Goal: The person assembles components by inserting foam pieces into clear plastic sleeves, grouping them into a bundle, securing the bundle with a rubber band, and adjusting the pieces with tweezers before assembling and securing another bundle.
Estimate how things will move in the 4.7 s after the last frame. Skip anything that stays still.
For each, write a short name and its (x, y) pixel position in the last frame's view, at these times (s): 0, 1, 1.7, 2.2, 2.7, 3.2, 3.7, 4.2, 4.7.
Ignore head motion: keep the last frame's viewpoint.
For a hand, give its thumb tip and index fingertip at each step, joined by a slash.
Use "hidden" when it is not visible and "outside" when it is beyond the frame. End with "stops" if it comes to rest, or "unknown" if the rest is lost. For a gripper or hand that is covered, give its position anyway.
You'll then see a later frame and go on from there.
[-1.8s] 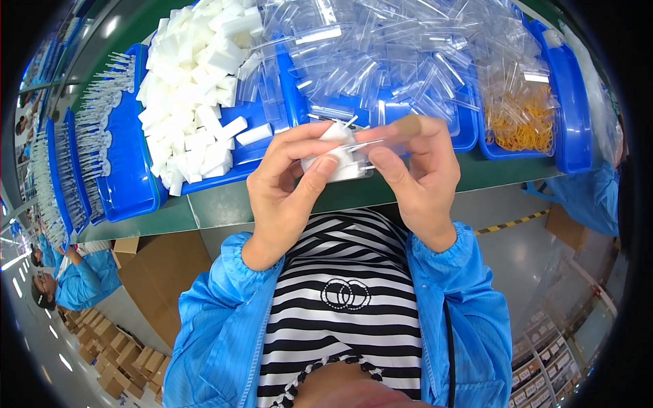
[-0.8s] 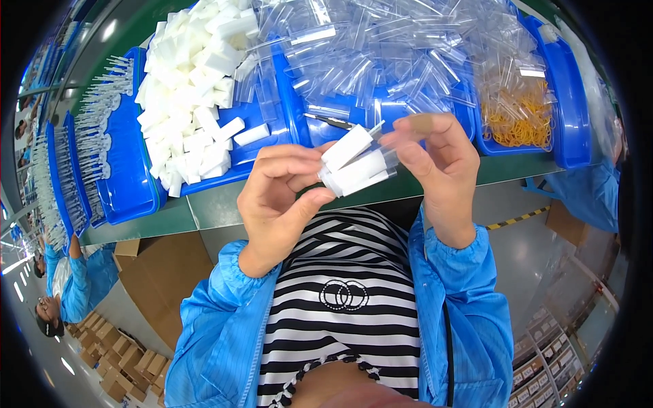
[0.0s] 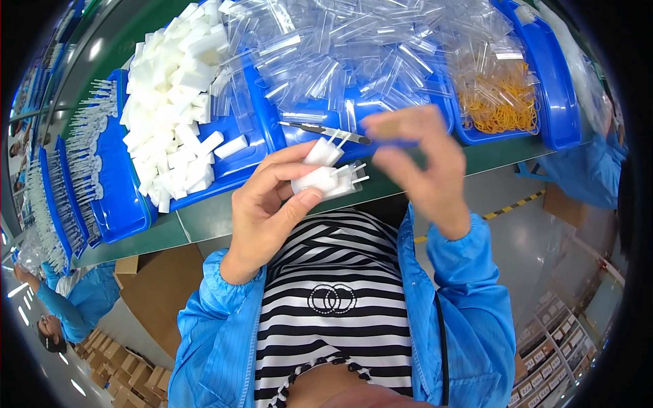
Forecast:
bundle of white foam pieces on a pronged holder: (326, 171) (320, 157) (319, 160) (322, 159) (331, 166) (331, 175) (324, 160) (325, 156) (324, 162)
clear plastic sleeve: hidden (401, 109) (358, 164) (357, 152) (339, 176) hidden hidden hidden hidden
clear plastic sleeve: hidden hidden (401, 103) (401, 103) (401, 103) (401, 103) (393, 107) (363, 127) (359, 149)
left hand: (318, 195)/(319, 165) (316, 178)/(313, 153) (319, 174)/(317, 156) (331, 182)/(324, 151) (317, 196)/(307, 175) (323, 198)/(323, 165) (307, 176)/(308, 152) (319, 175)/(315, 149) (321, 180)/(321, 163)
right hand: (374, 158)/(382, 132) (385, 128)/(384, 85) (343, 168)/(364, 133) (351, 159)/(371, 121) (355, 168)/(370, 137) (349, 191)/(354, 159) (407, 119)/(397, 100) (367, 131)/(384, 91) (345, 159)/(373, 120)

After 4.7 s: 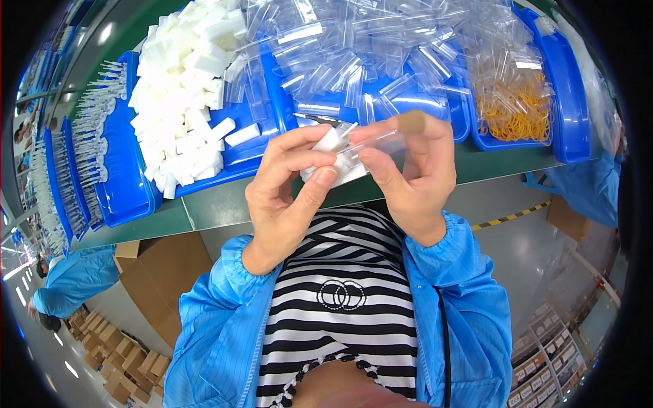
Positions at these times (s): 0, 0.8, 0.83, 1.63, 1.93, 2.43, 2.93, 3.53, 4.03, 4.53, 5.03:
bundle of white foam pieces on a pronged holder: (337, 156) (337, 153) (339, 153) (355, 167) (355, 174) (341, 160) (330, 154) (328, 153) (325, 154) (326, 155) (350, 166)
clear plastic sleeve: (373, 145) (368, 155) (369, 156) (365, 175) hidden hidden hidden hidden hidden hidden hidden
clear plastic sleeve: (396, 87) (396, 87) (396, 87) (396, 87) (396, 87) (399, 92) (432, 98) (368, 125) (359, 159) (358, 150) (357, 177)
left hand: (332, 175)/(333, 157) (335, 171)/(333, 148) (336, 172)/(335, 147) (335, 199)/(322, 166) (331, 202)/(333, 151) (321, 170)/(324, 151) (321, 170)/(319, 145) (327, 169)/(324, 144) (325, 168)/(322, 154) (330, 177)/(325, 143) (330, 196)/(321, 176)
right hand: (359, 154)/(390, 116) (359, 155)/(383, 119) (362, 154)/(385, 120) (371, 165)/(383, 133) (373, 187)/(385, 152) (410, 108)/(406, 93) (413, 107)/(409, 69) (366, 149)/(382, 98) (355, 175)/(361, 151) (365, 152)/(370, 125) (371, 170)/(381, 140)

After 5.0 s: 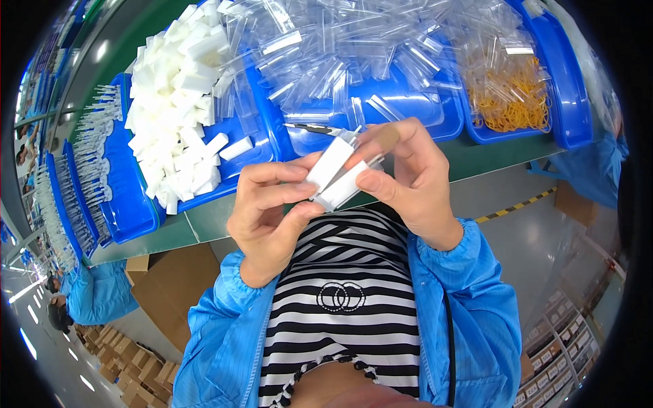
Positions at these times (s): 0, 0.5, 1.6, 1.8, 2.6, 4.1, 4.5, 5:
bundle of white foam pieces on a pronged holder: (339, 173) (337, 163) (333, 167) (336, 168) (283, 172) (313, 182) (318, 178) (316, 174)
left hand: (322, 205)/(311, 186) (314, 185)/(317, 144) (336, 190)/(327, 134) (337, 190)/(331, 132) (338, 195)/(315, 158) (357, 190)/(339, 178) stops
right hand: (359, 176)/(368, 144) (379, 149)/(361, 137) (369, 154)/(357, 128) (375, 153)/(359, 130) (495, 118)/(492, 103) (492, 126)/(504, 116) (420, 116)/(430, 100) (518, 107)/(529, 95)

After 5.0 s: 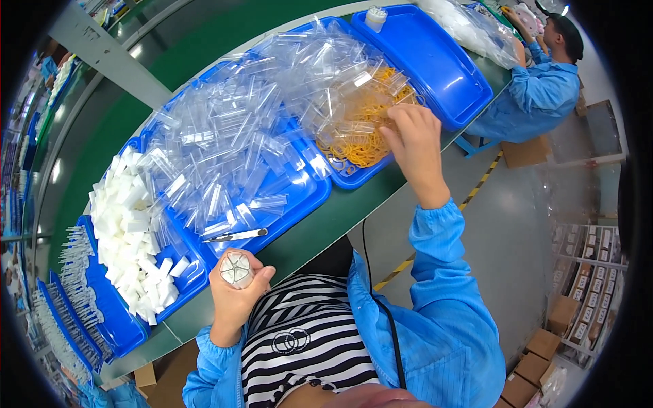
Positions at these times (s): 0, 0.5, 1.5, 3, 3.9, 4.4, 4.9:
bundle of white foam pieces on a pronged holder: (236, 269) (241, 270) (233, 266) (261, 262) (257, 257) stops
left hand: (271, 269)/(256, 265) (277, 269)/(261, 265) (268, 265)/(256, 261) (302, 270)/(287, 255) (295, 264)/(282, 251) stops
right hand: (389, 128)/(391, 112) (290, 197)/(285, 177) (252, 187)/(246, 159) (257, 194)/(257, 182) (286, 165)/(288, 146) (320, 130)/(319, 120) (363, 111)/(365, 105)

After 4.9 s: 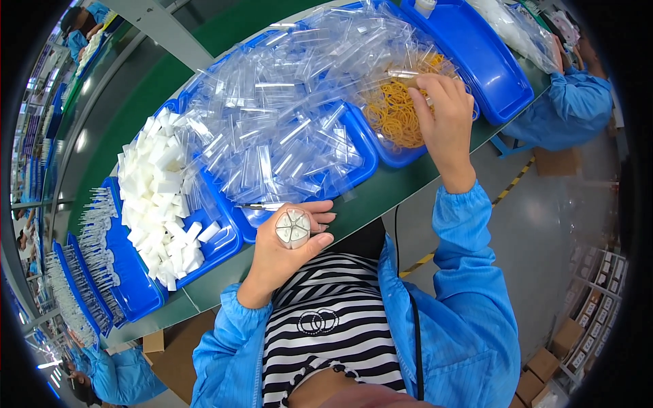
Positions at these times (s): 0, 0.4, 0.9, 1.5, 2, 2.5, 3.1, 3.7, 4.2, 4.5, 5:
bundle of white foam pieces on a pronged holder: (293, 227) (297, 238) (266, 218) (294, 249) (318, 285) (317, 243) (283, 260) (320, 258) (279, 283) (267, 274) (265, 263)
metal tweezers: (263, 206) (263, 206) (263, 206) (263, 206) (263, 206) (263, 206) (263, 206) (263, 206) (263, 206) (277, 206) (285, 221)
yellow rubber band: hidden hidden (307, 193) (322, 194) (338, 196) (314, 260) hidden hidden (274, 297) (262, 289) (257, 277)
left hand: (331, 236)/(319, 224) (331, 242)/(317, 229) (307, 213)/(290, 207) (317, 268)/(303, 241) (336, 294)/(313, 264) (315, 244)/(274, 180) (281, 237)/(307, 236) (311, 247)/(280, 198) (304, 286)/(290, 270) (294, 277)/(284, 264) (286, 258)/(269, 246)
right hand: (415, 92)/(417, 87) (428, 79)/(422, 78) (324, 199)/(318, 189) (313, 275)/(287, 216) (403, 126)/(381, 80) (309, 280)/(301, 203) (332, 296)/(301, 208) (298, 278)/(309, 235) (325, 228)/(323, 221) (311, 211)/(316, 203) (294, 214)/(301, 200)

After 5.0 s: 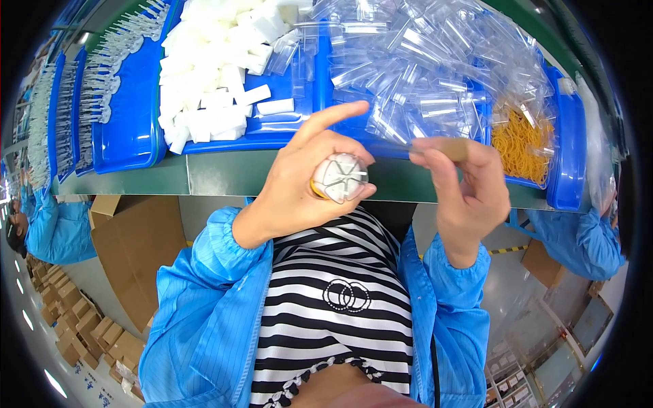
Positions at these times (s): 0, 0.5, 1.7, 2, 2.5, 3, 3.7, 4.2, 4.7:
bundle of white foam pieces on a pronged holder: (339, 177) (354, 182) (362, 189) (362, 189) (364, 189) (358, 187) (361, 190) (376, 200) (369, 198)
metal tweezers: (418, 150) (463, 150) (445, 157) (444, 165) (436, 161) (453, 159) (443, 175) (454, 160) (453, 160)
yellow rubber band: (317, 190) (351, 196) (358, 197) (358, 195) (360, 195) (354, 197) (354, 198) (371, 208) (368, 206)
left hand: (365, 187)/(362, 163) (387, 214)/(382, 194) (386, 217)/(387, 187) (383, 216)/(384, 186) (385, 216)/(387, 189) (384, 214)/(388, 177) (383, 216)/(390, 191) (385, 208)/(391, 180) (370, 192)/(392, 181)
right hand: (425, 149)/(443, 142) (459, 140)/(452, 131) (440, 149)/(433, 140) (421, 165)/(425, 150) (427, 155)/(422, 146) (462, 143)/(454, 132) (417, 168)/(429, 155) (457, 147)/(448, 136) (459, 146)/(450, 134)

